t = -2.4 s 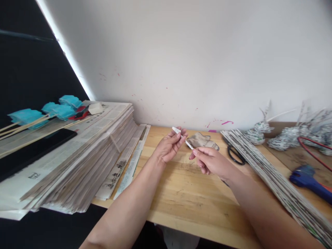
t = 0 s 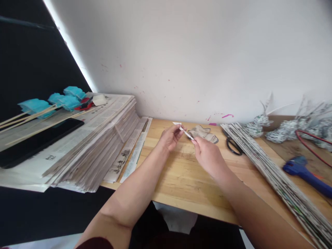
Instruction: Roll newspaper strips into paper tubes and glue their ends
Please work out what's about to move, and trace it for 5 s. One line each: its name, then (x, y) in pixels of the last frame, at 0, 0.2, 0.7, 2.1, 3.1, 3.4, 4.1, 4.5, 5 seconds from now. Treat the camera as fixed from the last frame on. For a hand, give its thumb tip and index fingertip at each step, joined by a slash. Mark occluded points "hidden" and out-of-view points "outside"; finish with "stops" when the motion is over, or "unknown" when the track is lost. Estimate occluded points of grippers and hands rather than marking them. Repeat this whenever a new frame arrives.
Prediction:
rolled newspaper tube: (189, 136) (189, 136) (189, 134) (194, 132) (193, 133) (192, 137) stops
left hand: (181, 125)/(181, 125) (181, 124)/(181, 125) (185, 127)/(183, 124) (191, 127)/(188, 128) (198, 136)/(195, 136) (189, 130)/(187, 131) (185, 128)/(186, 128) (183, 127)/(183, 126) (181, 125)/(182, 125)

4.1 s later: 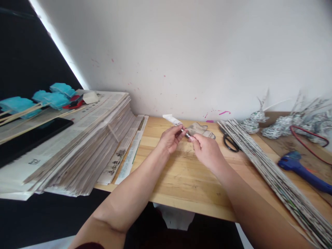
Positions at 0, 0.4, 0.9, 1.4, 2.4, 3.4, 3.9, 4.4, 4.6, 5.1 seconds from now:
left hand: (182, 126)/(182, 126) (180, 125)/(180, 124) (178, 123)/(178, 123) (177, 123)/(177, 123) (174, 121)/(175, 122) (172, 120)/(172, 121) (172, 119)/(172, 121) (175, 122)/(176, 117) (175, 122)/(175, 117) (173, 120)/(173, 117)

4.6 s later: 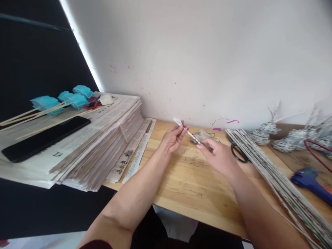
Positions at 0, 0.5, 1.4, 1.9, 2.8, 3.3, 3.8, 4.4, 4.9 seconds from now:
rolled newspaper tube: (194, 138) (192, 138) (211, 194) (215, 191) stops
blue hot glue gun: (310, 183) (310, 183) (324, 176) (329, 173) (241, 147) stops
left hand: (183, 127)/(183, 123) (181, 126)/(181, 122) (198, 143)/(200, 139) (202, 146)/(205, 142) (205, 145)/(209, 144) stops

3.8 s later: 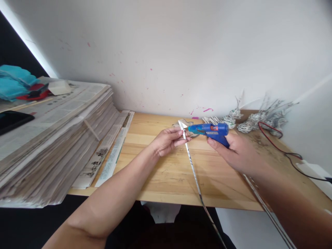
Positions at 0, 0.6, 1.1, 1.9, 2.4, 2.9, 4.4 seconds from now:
rolled newspaper tube: (195, 176) (194, 176) (194, 176) (193, 176) (193, 178) (194, 175) (195, 164)
blue hot glue gun: (213, 131) (212, 129) (213, 130) (235, 134) (270, 155) hidden (275, 158)
left hand: (183, 133)/(187, 131) (183, 133)/(188, 132) (183, 133)/(187, 132) (181, 133)/(185, 129) (180, 133)/(184, 130) (180, 132)/(184, 129) (173, 124)/(176, 123)
right hand: (210, 140)/(212, 142) (208, 138)/(208, 137) (209, 139)/(213, 143) (230, 142)/(228, 134) (272, 158)/(274, 151) (237, 151)/(236, 153) (175, 136)/(177, 143)

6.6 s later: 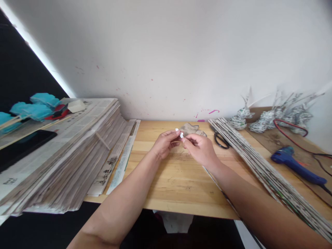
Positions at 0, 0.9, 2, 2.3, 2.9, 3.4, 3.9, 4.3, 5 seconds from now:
rolled newspaper tube: (209, 174) (208, 175) (210, 177) (208, 175) (216, 182) (210, 186) (207, 185) (208, 188) (204, 187)
blue hot glue gun: (292, 163) (292, 163) (292, 163) (292, 163) (292, 163) (286, 157) (299, 157) (233, 159) (214, 161)
left hand: (180, 131)/(181, 133) (179, 131)/(181, 130) (177, 131)/(179, 130) (177, 131)/(180, 130) (185, 136)/(185, 135) (186, 138)/(187, 135) (191, 141)/(192, 136) (194, 144)/(196, 137) (197, 146)/(199, 139)
right hand: (182, 139)/(182, 143) (183, 140)/(179, 132) (184, 141)/(182, 136) (181, 141)/(181, 137) (183, 142)/(186, 136) (291, 161)/(289, 153) (305, 164)/(300, 156) (239, 162)/(231, 146) (222, 162)/(216, 151)

